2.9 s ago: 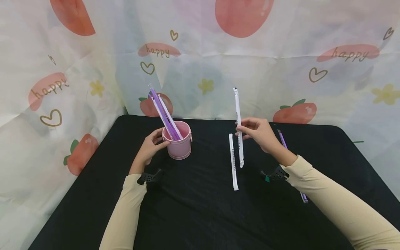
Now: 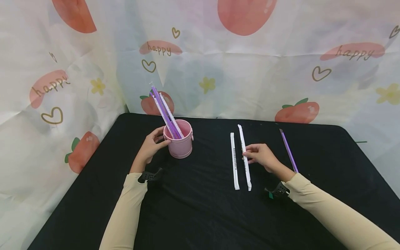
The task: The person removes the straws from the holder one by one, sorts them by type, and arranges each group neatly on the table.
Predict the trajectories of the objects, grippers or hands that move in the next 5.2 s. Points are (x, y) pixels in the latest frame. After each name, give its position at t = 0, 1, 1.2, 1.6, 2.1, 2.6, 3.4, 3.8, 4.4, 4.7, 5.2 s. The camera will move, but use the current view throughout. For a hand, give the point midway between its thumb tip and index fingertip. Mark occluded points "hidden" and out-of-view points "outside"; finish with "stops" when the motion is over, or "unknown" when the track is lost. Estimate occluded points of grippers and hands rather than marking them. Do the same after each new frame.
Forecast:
right hand: (250, 153) (249, 154) (249, 154) (248, 154) (248, 154) (248, 154) (249, 155) (249, 155) (249, 155) (251, 151) (253, 141)

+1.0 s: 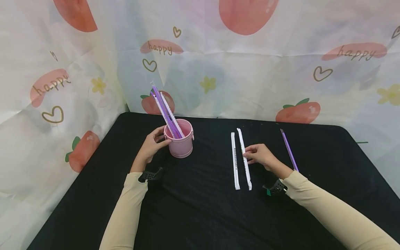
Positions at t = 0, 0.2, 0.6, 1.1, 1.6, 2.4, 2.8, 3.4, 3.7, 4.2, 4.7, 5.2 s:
right hand: (250, 154) (250, 154) (249, 154) (249, 154) (248, 154) (250, 155) (249, 155) (250, 155) (252, 151) (254, 141) (248, 129) (238, 121)

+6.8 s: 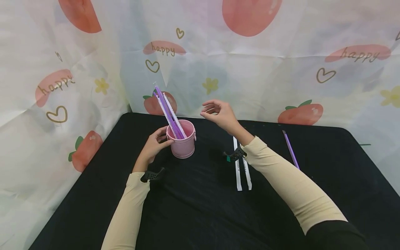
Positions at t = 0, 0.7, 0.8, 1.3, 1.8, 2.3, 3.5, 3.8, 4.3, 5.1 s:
purple wrapped straw: (169, 113) (169, 113) (169, 113) (169, 113) (168, 114) (164, 117) (168, 114) (169, 111) (173, 108) (180, 95)
right hand: (209, 110) (194, 112) (192, 113) (183, 117) (179, 121) (176, 125) (178, 126) (179, 124) (180, 118) (187, 105)

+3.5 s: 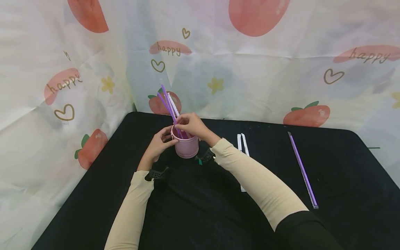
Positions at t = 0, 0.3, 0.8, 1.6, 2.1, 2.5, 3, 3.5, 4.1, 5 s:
purple wrapped straw: (173, 113) (174, 111) (177, 108) (185, 95) (193, 86) (198, 86) (210, 97) (231, 108) (255, 119) (285, 126)
right hand: (183, 125) (183, 123) (185, 118) (191, 104) (198, 94) (203, 95) (216, 104) (236, 114) (260, 125) (290, 131)

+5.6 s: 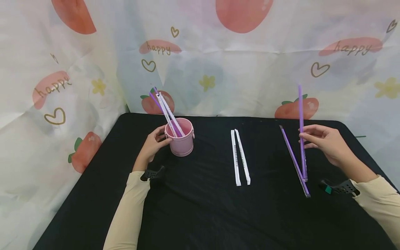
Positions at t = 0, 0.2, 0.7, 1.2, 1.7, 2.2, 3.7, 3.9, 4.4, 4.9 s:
purple wrapped straw: (302, 133) (306, 138) (310, 144) (308, 151) (307, 153) (308, 157) (306, 162) stops
right hand: (305, 134) (309, 137) (314, 143) (311, 149) (309, 152) (310, 155) (308, 159) (309, 160) (312, 157) (311, 138)

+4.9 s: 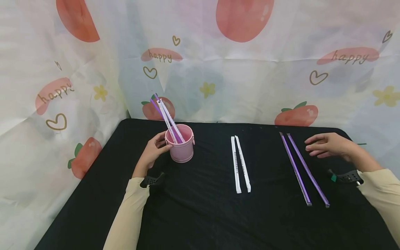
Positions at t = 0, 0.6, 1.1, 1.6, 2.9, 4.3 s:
right hand: (311, 145) (281, 129) (250, 122) (226, 118) (192, 112) (179, 120)

